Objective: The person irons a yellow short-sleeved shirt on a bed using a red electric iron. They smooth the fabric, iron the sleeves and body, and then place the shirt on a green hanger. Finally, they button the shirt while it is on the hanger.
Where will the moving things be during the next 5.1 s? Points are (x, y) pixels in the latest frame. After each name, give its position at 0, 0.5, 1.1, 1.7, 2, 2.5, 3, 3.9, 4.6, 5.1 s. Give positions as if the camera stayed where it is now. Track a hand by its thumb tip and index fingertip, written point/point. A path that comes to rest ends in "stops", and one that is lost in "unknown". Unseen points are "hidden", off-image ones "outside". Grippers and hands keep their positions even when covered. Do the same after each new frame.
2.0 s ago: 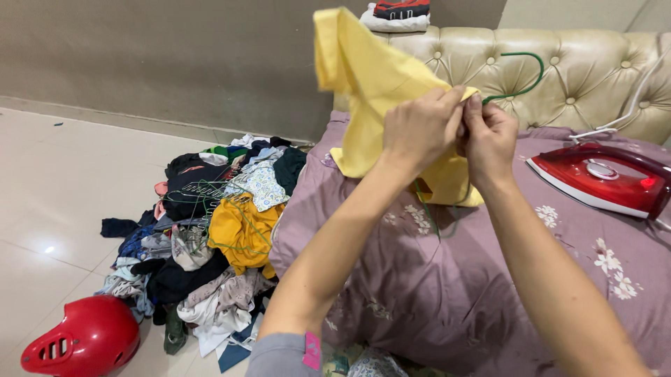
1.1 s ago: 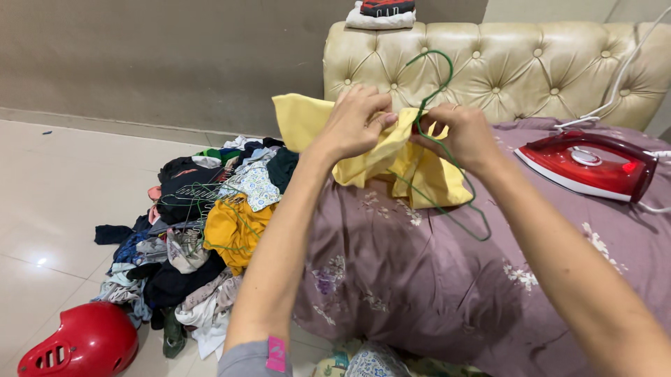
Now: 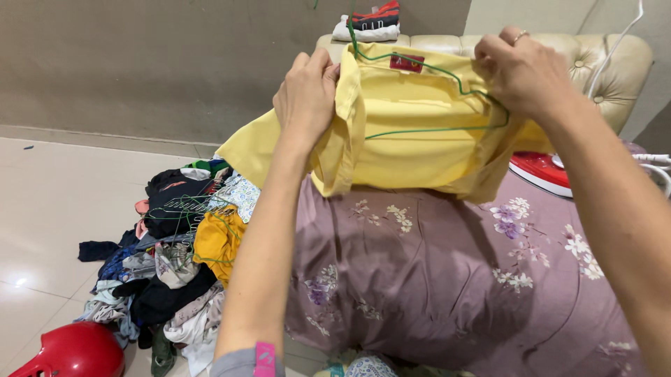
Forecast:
yellow short-sleeved shirt: (393, 131) (388, 122) (299, 165) (279, 174) (299, 160) (368, 130) (374, 125) (370, 136) (371, 152) (376, 160)
green wire hanger: (365, 75) (370, 45) (311, 61) (273, 101) (276, 96) (336, 52) (340, 16) (293, 48) (326, 83) (344, 95)
left hand: (337, 63)/(328, 68) (344, 37)/(332, 46) (272, 53)/(264, 65) (238, 89)/(230, 98) (236, 90)/(230, 95) (302, 50)/(293, 55) (320, 34)/(311, 31) (276, 70)/(275, 75) (292, 89)/(289, 92) (309, 96)/(308, 97)
right hand: (489, 61)/(485, 59) (488, 61)/(496, 52) (345, 151)/(345, 139) (309, 172)/(302, 168) (381, 107)/(383, 111) (468, 23)/(471, 26) (405, 108)/(405, 111) (486, 70)/(505, 52) (430, 86)/(436, 72) (455, 43)/(459, 50)

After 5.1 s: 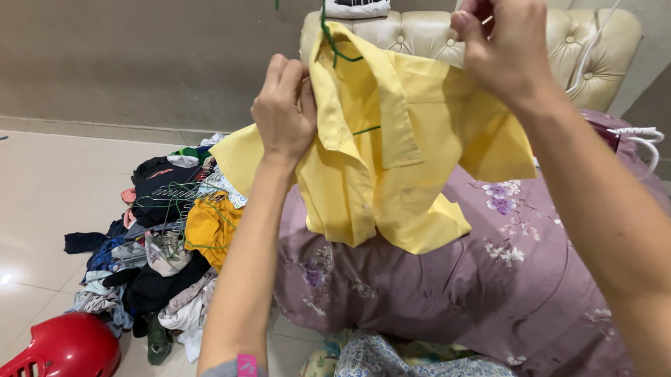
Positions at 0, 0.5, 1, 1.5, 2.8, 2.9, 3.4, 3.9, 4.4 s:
yellow short-sleeved shirt: (377, 141) (380, 139) (385, 144) (406, 117) (400, 195) (401, 201) (394, 208) (392, 230) (394, 225)
green wire hanger: (344, 73) (378, 75) (377, 70) (454, 21) (411, 99) (405, 114) (385, 169) stops
left hand: (307, 75)/(306, 76) (340, 78)/(339, 76) (342, 77)/(338, 76) (296, 75)/(276, 74) (342, 233)/(347, 216) (343, 240)/(342, 214) (375, 189)/(376, 184) (378, 213)/(375, 204) (389, 199)/(386, 200)
right hand: (457, 18)/(462, 25) (433, 31)/(434, 19) (441, 53)/(434, 48) outside/(520, 5) (443, 86)/(442, 87) (434, 106)/(433, 106) (404, 170)/(403, 172) (410, 209)/(416, 203) (401, 196)/(403, 200)

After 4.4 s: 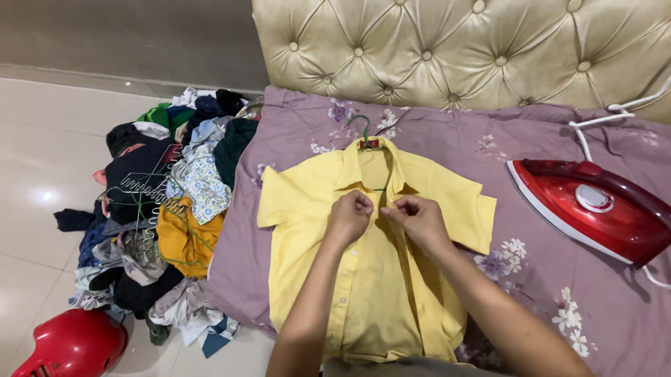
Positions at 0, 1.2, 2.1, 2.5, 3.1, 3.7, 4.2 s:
left hand: (371, 209)/(368, 208) (370, 210)/(370, 207) (365, 213)/(360, 208) (358, 277)/(355, 262) (341, 305)/(342, 302) (379, 325)/(378, 321) (379, 324)/(378, 320)
right hand: (387, 210)/(390, 212) (377, 215)/(378, 214) (380, 217)/(381, 218) (379, 297)/(385, 289) (419, 309)/(425, 302) (391, 318)/(394, 317) (389, 316)/(389, 314)

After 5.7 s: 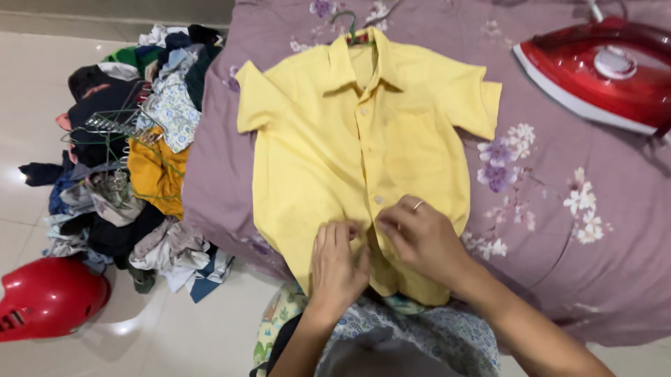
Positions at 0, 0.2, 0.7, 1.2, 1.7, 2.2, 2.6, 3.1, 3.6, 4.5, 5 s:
yellow short-sleeved shirt: (365, 157) (366, 154) (364, 174) (364, 173) (361, 172) (360, 170) (360, 173) (361, 173) (366, 171) (377, 160) (397, 116)
green wire hanger: (358, 48) (358, 48) (358, 48) (358, 48) (358, 48) (358, 48) (358, 48) (358, 48) (358, 48) (364, 47) outside
left hand: (362, 247)/(355, 229) (345, 238)/(345, 228) (327, 245)/(342, 238) (360, 248)/(355, 245) (381, 267)/(376, 265) (377, 257)/(373, 255) (380, 255)/(376, 253) (372, 255)/(368, 254) (375, 259)/(368, 254) (253, 206)/(247, 210) (248, 63)/(249, 74)
right hand: (384, 230)/(383, 220) (380, 259)/(377, 239) (415, 255)/(426, 239) (406, 262)/(416, 257) (391, 271)/(397, 265) (392, 272)/(390, 264) (385, 268)/(389, 261) (389, 258)/(386, 258) (391, 256)/(387, 260) (411, 49)/(412, 40) outside

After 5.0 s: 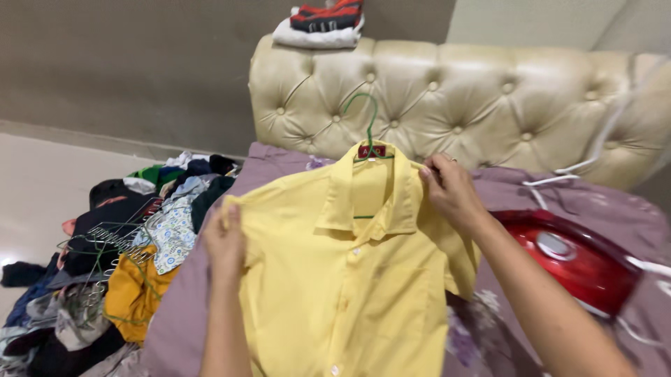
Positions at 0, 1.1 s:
yellow short-sleeved shirt: (351, 272) outside
green wire hanger: (369, 170) (467, 344)
left hand: (240, 207)/(241, 213) outside
right hand: (423, 170)/(429, 171) outside

